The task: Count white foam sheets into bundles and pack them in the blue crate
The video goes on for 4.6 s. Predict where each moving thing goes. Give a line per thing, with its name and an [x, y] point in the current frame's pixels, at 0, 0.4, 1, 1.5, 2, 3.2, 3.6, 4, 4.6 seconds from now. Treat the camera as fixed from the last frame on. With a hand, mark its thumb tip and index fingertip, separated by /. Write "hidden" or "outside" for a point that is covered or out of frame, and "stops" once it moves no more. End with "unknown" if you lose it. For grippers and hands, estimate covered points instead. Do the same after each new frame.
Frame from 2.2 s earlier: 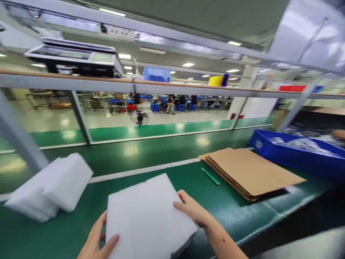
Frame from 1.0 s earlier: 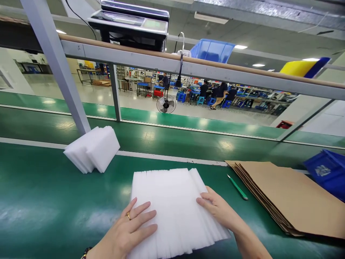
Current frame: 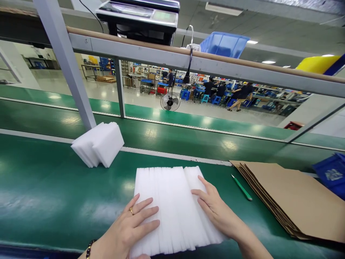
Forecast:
stack of white foam sheets: [172, 209] [172, 209] [169, 208] [169, 208] [169, 207] [169, 205] [170, 204] [172, 205] [168, 204]
left hand: outside/[159, 223] [147, 258]/[158, 223] [145, 257]/[157, 223] [145, 258]/[156, 223] [142, 258]/[155, 222] outside/[153, 223] outside/[153, 221] outside/[149, 210] outside/[144, 208]
right hand: [197, 199]/[192, 192] [193, 202]/[192, 200] [184, 207]/[186, 204] [178, 211]/[179, 203] [179, 212]/[174, 202] [172, 216]/[168, 202] [159, 224]/[163, 211] [149, 231]/[154, 217] [151, 226]/[148, 211]

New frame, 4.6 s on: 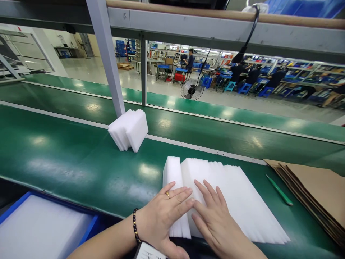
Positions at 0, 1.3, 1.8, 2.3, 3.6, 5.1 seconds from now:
stack of white foam sheets: [215, 199] [223, 204] [217, 208] [223, 209] hidden outside
left hand: outside/[195, 200] [178, 247]/[172, 196] [163, 197]/[162, 182] [166, 193]/[165, 182] unknown
right hand: [195, 215]/[188, 200] [188, 218]/[190, 211] [274, 186]/[266, 196] [270, 193]/[259, 203] outside outside

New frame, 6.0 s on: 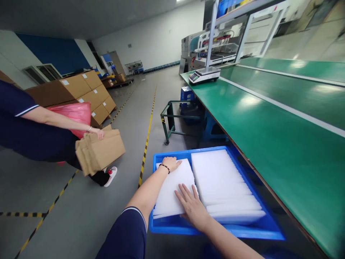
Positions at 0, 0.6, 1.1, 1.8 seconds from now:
stack of white foam sheets: [174, 189] [175, 189] [174, 186] [183, 194]
left hand: [179, 164]/[176, 161] [183, 171]/[179, 159] [180, 177]/[178, 166] [200, 189]/[199, 174]
right hand: [186, 213]/[175, 192] [174, 217]/[174, 193] [173, 206]/[176, 184] outside

